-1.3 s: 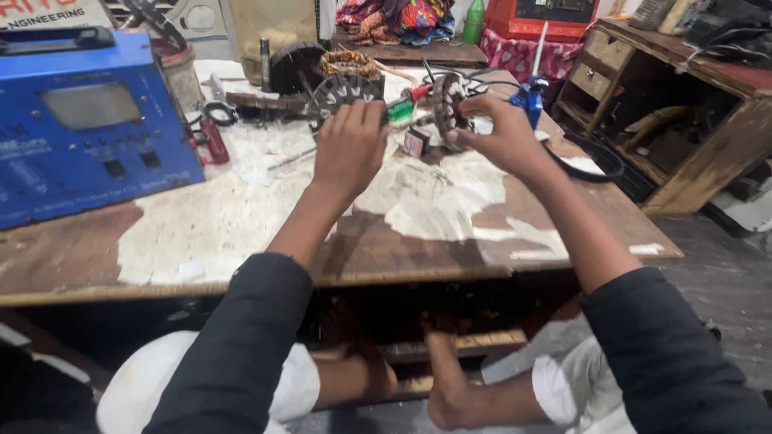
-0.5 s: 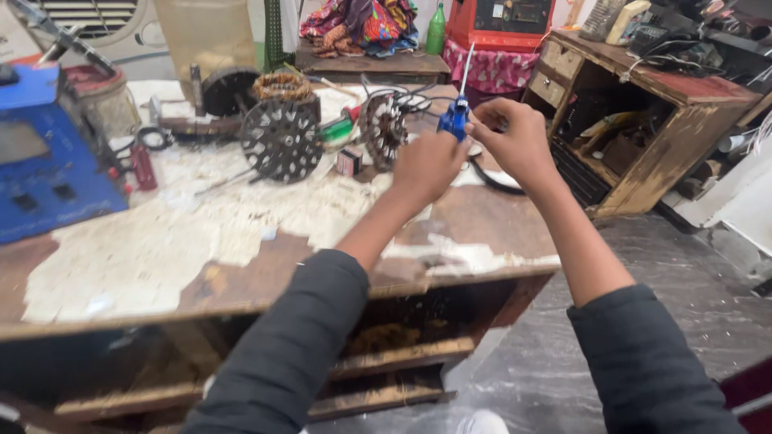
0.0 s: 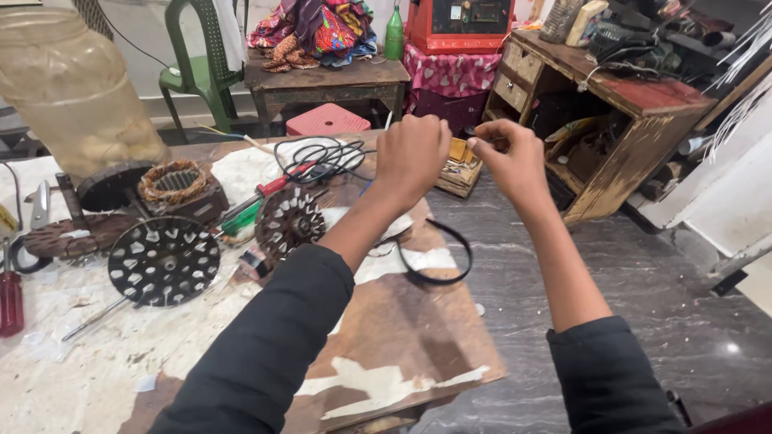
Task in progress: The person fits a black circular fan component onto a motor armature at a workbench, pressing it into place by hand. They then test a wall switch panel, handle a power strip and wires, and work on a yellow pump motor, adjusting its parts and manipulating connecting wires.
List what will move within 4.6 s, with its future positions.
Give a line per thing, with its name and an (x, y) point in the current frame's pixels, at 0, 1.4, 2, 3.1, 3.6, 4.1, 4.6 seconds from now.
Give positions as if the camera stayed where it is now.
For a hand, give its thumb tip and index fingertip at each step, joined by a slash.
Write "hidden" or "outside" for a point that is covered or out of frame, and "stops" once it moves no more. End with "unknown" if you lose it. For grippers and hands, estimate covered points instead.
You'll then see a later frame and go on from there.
left hand: (446, 126)/(432, 143) (427, 79)/(419, 88) (356, 36)/(349, 48) (169, 75)/(164, 87) (27, 100)/(35, 115) outside outside
right hand: (472, 144)/(481, 134) (495, 73)/(496, 63) (415, 21)/(412, 15) (196, 34)/(185, 28) (61, 54)/(54, 52) outside outside

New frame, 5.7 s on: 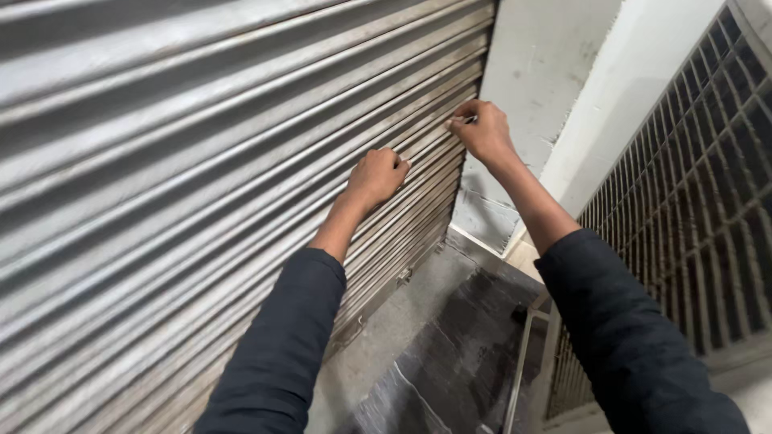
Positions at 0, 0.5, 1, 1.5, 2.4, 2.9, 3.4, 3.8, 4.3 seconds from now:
left hand: (411, 161)/(400, 171) (531, 134)/(517, 140) (671, 114)/(695, 92) (723, 80)/outside (744, 57)/outside outside outside outside outside
right hand: (443, 120)/(455, 111) (567, 72)/(594, 56) (696, 16)/outside (746, 13)/outside (751, 45)/outside outside outside outside outside

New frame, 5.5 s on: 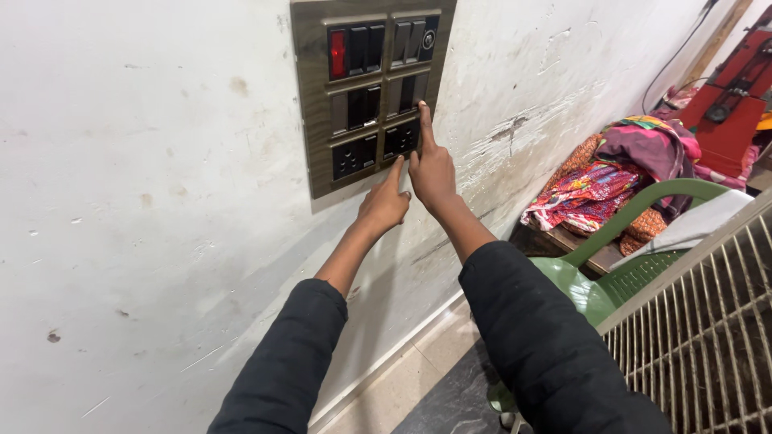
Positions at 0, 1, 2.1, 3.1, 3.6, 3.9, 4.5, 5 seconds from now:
left hand: (406, 198)/(398, 157) (403, 201)/(399, 155) (398, 224)/(384, 193) (478, 251)/(475, 230) (540, 391)/(535, 368) outside outside unknown
right hand: (408, 139)/(422, 76) (403, 146)/(419, 78) (417, 161)/(417, 94) (529, 269)/(522, 214) (542, 407)/(537, 371) outside outside unknown

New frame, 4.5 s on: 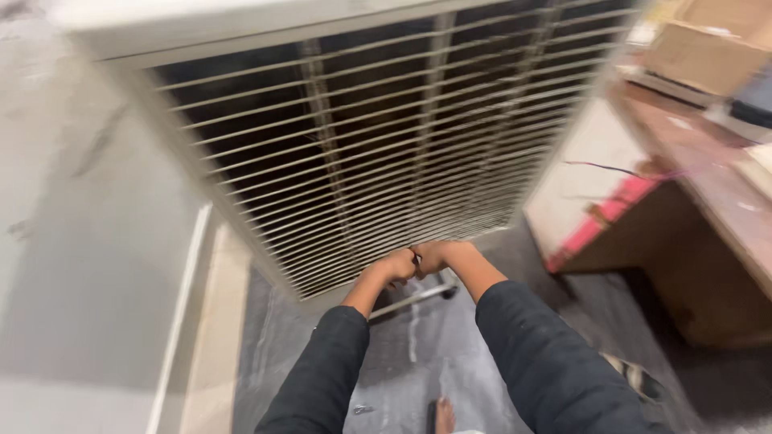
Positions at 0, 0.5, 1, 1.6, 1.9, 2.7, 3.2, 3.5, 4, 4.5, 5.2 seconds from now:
left hand: (414, 271)/(417, 268) (587, 239)/(578, 227) (655, 207)/(645, 203) outside/(756, 240) outside outside outside stops
right hand: (419, 281)/(411, 262) (586, 227)/(581, 210) (656, 204)/(654, 192) outside outside outside outside outside outside outside outside

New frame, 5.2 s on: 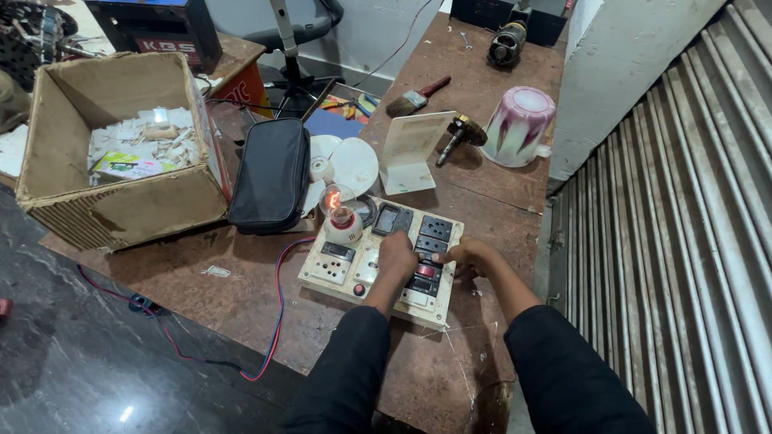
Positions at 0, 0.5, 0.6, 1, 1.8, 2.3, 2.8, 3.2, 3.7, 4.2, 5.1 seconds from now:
left hand: (426, 255)/(409, 246) (425, 254)/(408, 244) (424, 254)/(409, 244) (423, 253)/(409, 244) (417, 266)/(416, 238) (420, 278)/(417, 239) (422, 278)/(422, 238) (420, 278)/(421, 237) (424, 272)/(419, 237) (426, 279)/(417, 240) (424, 283)/(420, 238)
right hand: (429, 259)/(440, 252) (430, 259)/(443, 253) (431, 258)/(447, 255) (429, 256)/(443, 263) (423, 269)/(447, 255) (421, 284)/(439, 263) (424, 283)/(434, 272) (422, 282)/(438, 271) (421, 250)/(436, 273) (426, 249)/(428, 262) (423, 244)/(421, 267)

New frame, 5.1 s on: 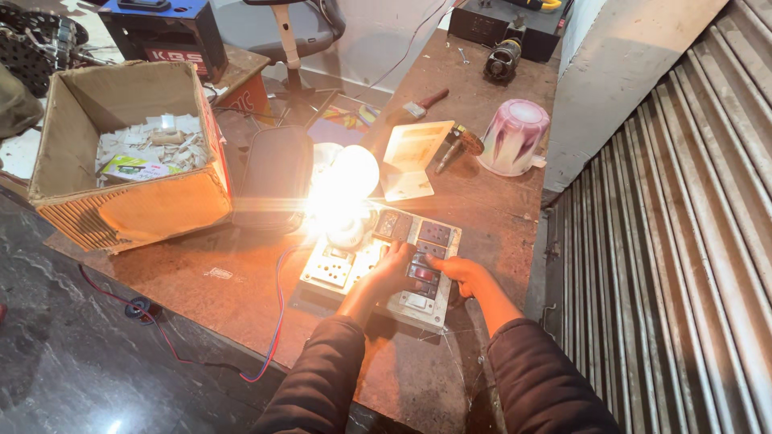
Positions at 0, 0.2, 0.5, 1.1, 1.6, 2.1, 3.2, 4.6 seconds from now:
left hand: (422, 289)/(418, 245) (421, 288)/(418, 246) (427, 292)/(415, 245) (428, 292)/(414, 245) (423, 214)/(413, 221) (331, 143)/(333, 148) outside outside
right hand: (421, 252)/(419, 274) (420, 254)/(429, 272) (416, 256)/(437, 278) (416, 255)/(453, 264) (408, 219)/(460, 208) (405, 164)/(408, 151) outside outside

